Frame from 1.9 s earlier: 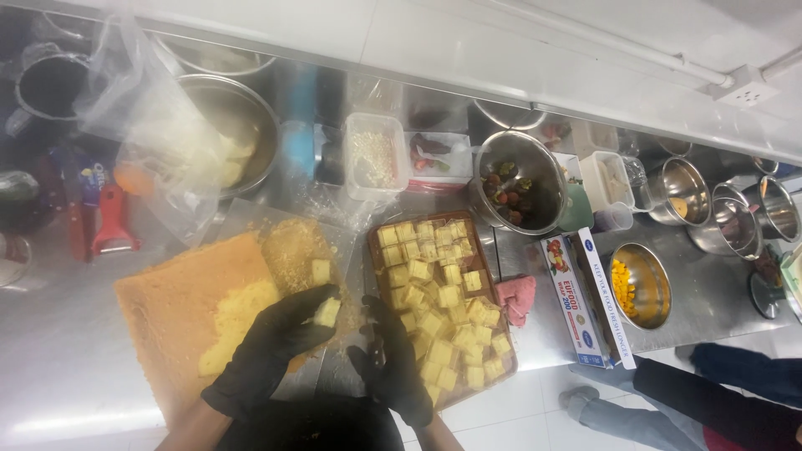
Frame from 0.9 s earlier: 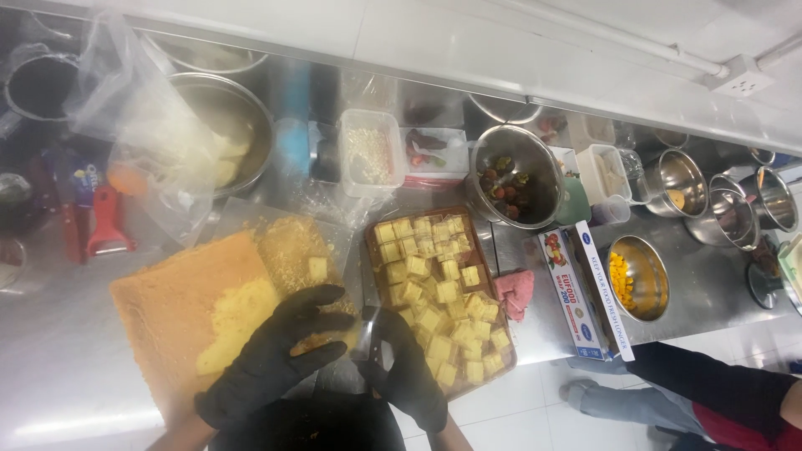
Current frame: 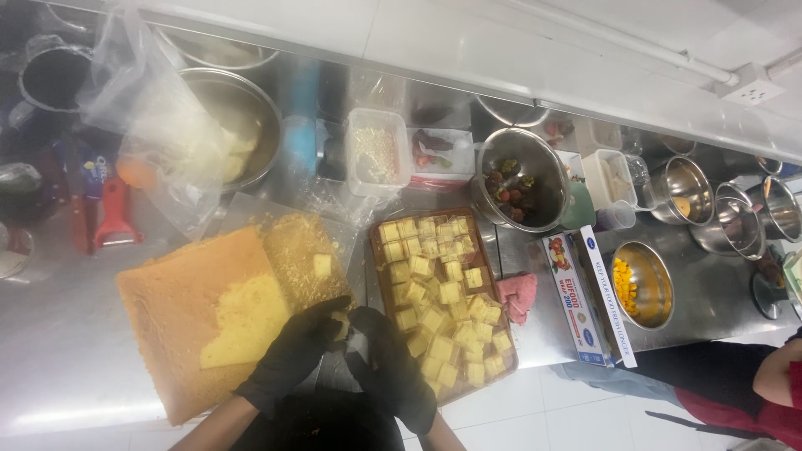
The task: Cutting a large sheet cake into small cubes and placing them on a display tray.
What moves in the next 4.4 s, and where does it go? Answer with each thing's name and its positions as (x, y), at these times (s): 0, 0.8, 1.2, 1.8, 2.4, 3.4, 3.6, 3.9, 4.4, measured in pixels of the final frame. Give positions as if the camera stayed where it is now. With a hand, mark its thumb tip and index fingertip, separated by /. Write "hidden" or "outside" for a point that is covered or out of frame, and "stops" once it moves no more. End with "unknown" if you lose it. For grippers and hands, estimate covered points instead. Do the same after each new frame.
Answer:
yellow cake cube: (340, 326) (269, 298) (281, 285) (305, 292) (314, 300) (336, 308) (338, 314) (374, 323) (499, 320)
yellow cake cube: (322, 264) (314, 263) (295, 292) (314, 289) (320, 293) (343, 305) (344, 312) (382, 314) (505, 314)
left hand: (335, 323)/(346, 304) (267, 293)/(273, 272) (289, 300)/(282, 266) (317, 307)/(309, 269) (329, 301)/(322, 272) (332, 317)/(339, 287) (327, 321)/(334, 296) (360, 346)/(362, 306) (333, 323)/(334, 279)
right hand: (351, 353)/(356, 318) (313, 271)/(311, 248) (305, 306)/(299, 276) (326, 292)/(322, 272) (334, 292)/(335, 272) (341, 312)/(331, 294) (337, 321)/(336, 298) (386, 327)/(389, 311) (504, 328)/(502, 318)

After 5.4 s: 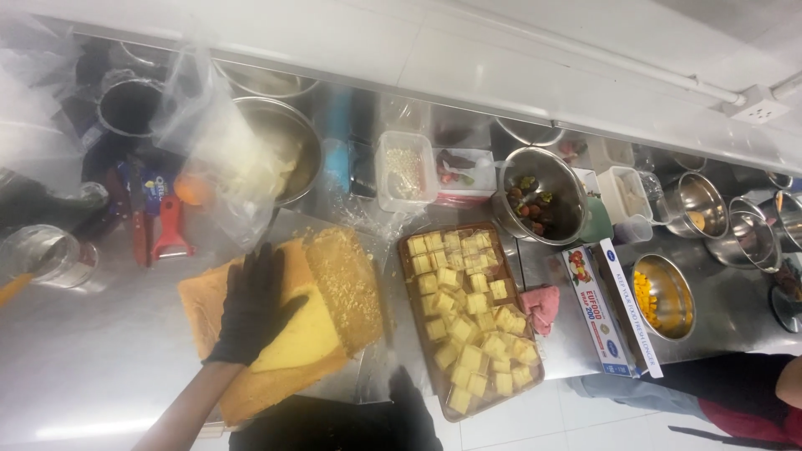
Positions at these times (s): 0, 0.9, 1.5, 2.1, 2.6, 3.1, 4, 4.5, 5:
long knife with wooden handle: (390, 336) (297, 299) (302, 299) (296, 292) (296, 289) (305, 307) (323, 335) (318, 319) (318, 326)
large sheet cake: (261, 328) (248, 339) stops
left hand: (301, 298)/(278, 252) (288, 283)/(264, 245) stops
right hand: (397, 404)/(397, 385) (334, 374)/(333, 343) (335, 374)/(331, 344) (328, 370)/(327, 334) (326, 362)/(330, 347) (337, 381)/(333, 349) (353, 448)/(350, 419) (337, 429)/(337, 401) (356, 406)/(352, 381)

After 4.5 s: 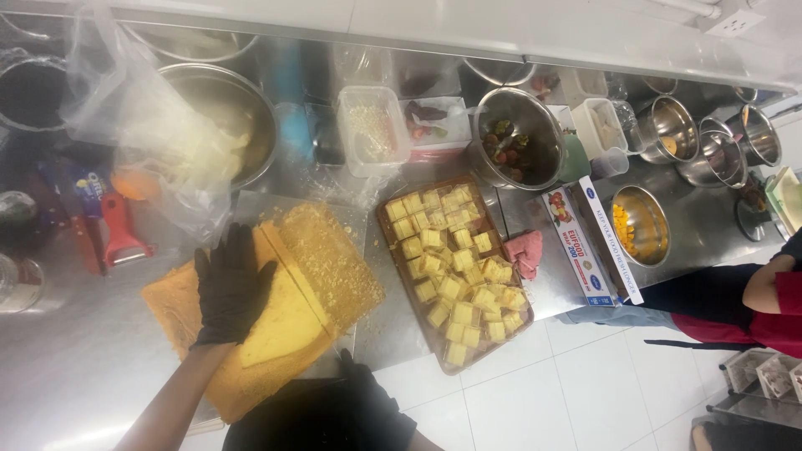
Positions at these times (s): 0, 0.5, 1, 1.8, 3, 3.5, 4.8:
long knife with wooden handle: (311, 304) (311, 308) (311, 299) (302, 293) hidden (351, 283) (307, 299)
long yellow cake strip: hidden hidden (310, 275) (311, 274) (308, 280) (247, 311) (228, 326)
left hand: (271, 264)/(242, 227) (270, 266)/(241, 227) (269, 265)/(241, 227) (269, 264)/(241, 227) (296, 285)/(309, 269) (264, 336)/(253, 292) (286, 292)/(260, 266)
right hand: (341, 407)/(339, 379) (359, 380)/(352, 357) (356, 365)/(356, 338) (340, 346)/(336, 321) unknown

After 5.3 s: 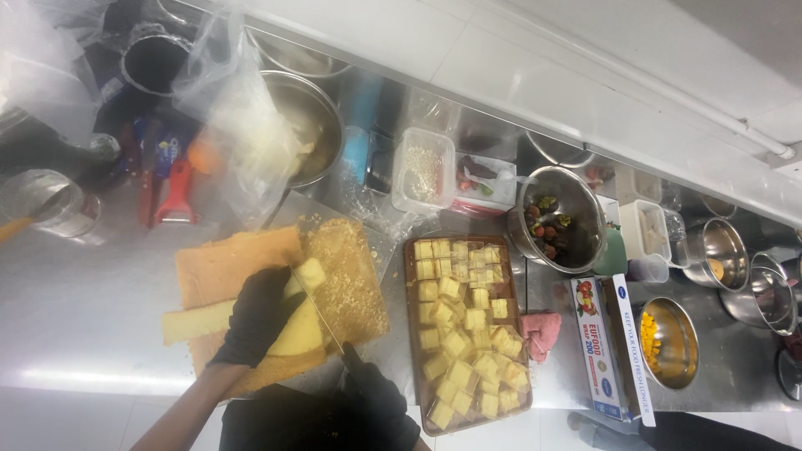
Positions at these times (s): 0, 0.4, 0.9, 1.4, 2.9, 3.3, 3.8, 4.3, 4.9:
long knife with wooden handle: (321, 316) (322, 317) (324, 313) (338, 312) (336, 304) (314, 314) (319, 319) (319, 320) (345, 297)
long yellow cake strip: (236, 314) (232, 316) (236, 314) (246, 308) (250, 306) (261, 302) (264, 302) (262, 302) (287, 291)
yellow cake cube: (311, 273) (311, 273) (311, 273) (311, 273) (332, 272) (330, 271) (330, 271) (330, 271) (343, 265)
yellow cake cube: hidden hidden hidden hidden hidden (306, 279) (306, 279) (306, 279) (324, 271)
left hand: (301, 297)/(289, 269) (300, 295)/(289, 270) (303, 291)/(291, 266) (304, 298)/(286, 261) (303, 294)/(291, 268) (287, 305)/(280, 278) (298, 300)/(287, 275) (296, 297)/(286, 276) (309, 296)/(294, 266)
right hand: (359, 374)/(354, 351) (366, 382)/(361, 357) (364, 386)/(357, 363) (365, 369)/(355, 358) (364, 377)/(364, 356) (377, 396)/(364, 372) (369, 385)/(360, 363) (366, 392)/(361, 359) (381, 375)/(369, 357)

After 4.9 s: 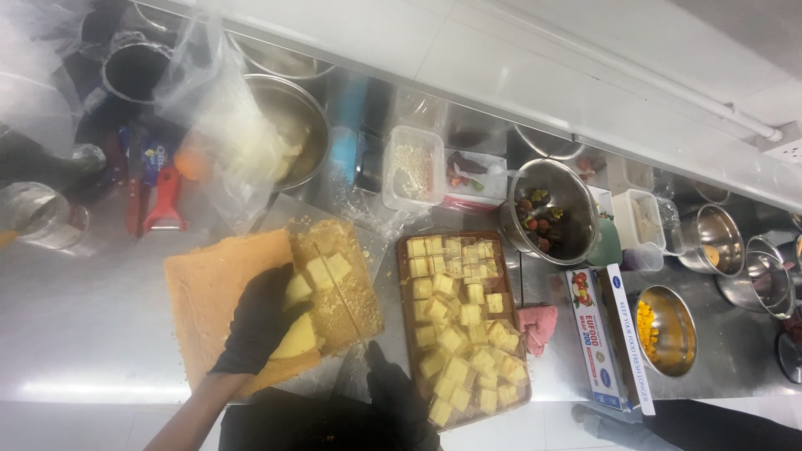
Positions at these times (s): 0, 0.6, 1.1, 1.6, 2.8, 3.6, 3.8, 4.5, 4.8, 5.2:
long knife with wooden handle: (342, 299) (315, 325) (315, 326) (318, 327) (310, 340) (325, 346) (335, 346) (403, 331) (443, 380) (443, 380)
long yellow cake strip: (282, 296) (275, 300) (278, 300) (278, 298) (274, 307) (276, 307) (266, 304) hidden hidden hidden
left hand: (304, 299)/(289, 270) (287, 308)/(273, 277) (289, 308)/(276, 285) (288, 305)/(277, 283) (285, 320)/(272, 291) (284, 316)/(273, 296) (275, 310)/(264, 294) (303, 310)/(281, 268) (295, 310)/(279, 290) (287, 318)/(281, 300)
right hand: (380, 375)/(368, 358) (371, 394)/(360, 369) (367, 391)/(358, 366) (368, 424)/(360, 396) (393, 410)/(371, 386) (370, 409)/(360, 379) (378, 418)/(383, 393) (365, 394)/(368, 385) (443, 269)/(460, 253) (433, 248)/(458, 234)

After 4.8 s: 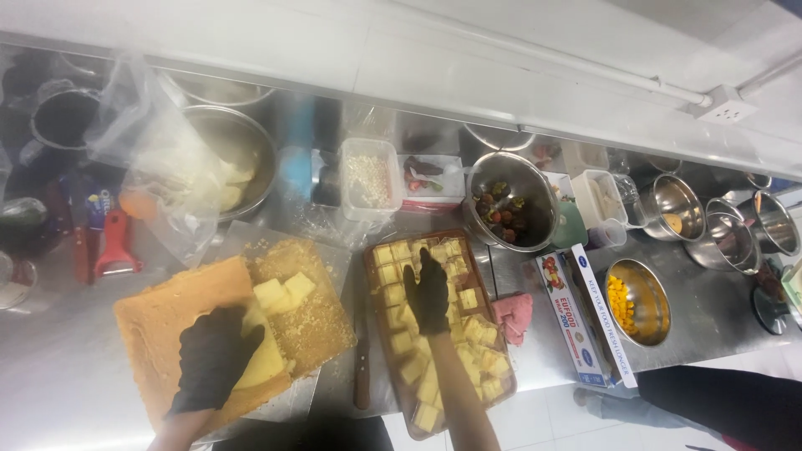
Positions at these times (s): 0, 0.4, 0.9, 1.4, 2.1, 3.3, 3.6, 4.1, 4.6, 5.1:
yellow cake cube: (254, 318) (247, 320) (338, 335) (341, 354) (341, 354) (332, 356) (337, 360) (336, 356) (389, 352) (481, 321)
left hand: (259, 330)/(241, 312) (247, 338)/(242, 321) (338, 354)/(342, 307) (336, 373)/(346, 332) (316, 354)/(331, 343) (333, 363)/(326, 343) (339, 358)/(340, 342) (330, 361)/(343, 339) (366, 387)/(371, 342) (309, 364)/(305, 327)
right hand: (407, 267)/(421, 250) (397, 249)/(420, 232) (351, 357)/(347, 314) (349, 373)/(346, 325) (337, 374)/(336, 326) (339, 381)/(341, 335) (336, 387)/(335, 345) (337, 387)/(343, 340) (406, 354)/(403, 332) (464, 334)/(468, 322)

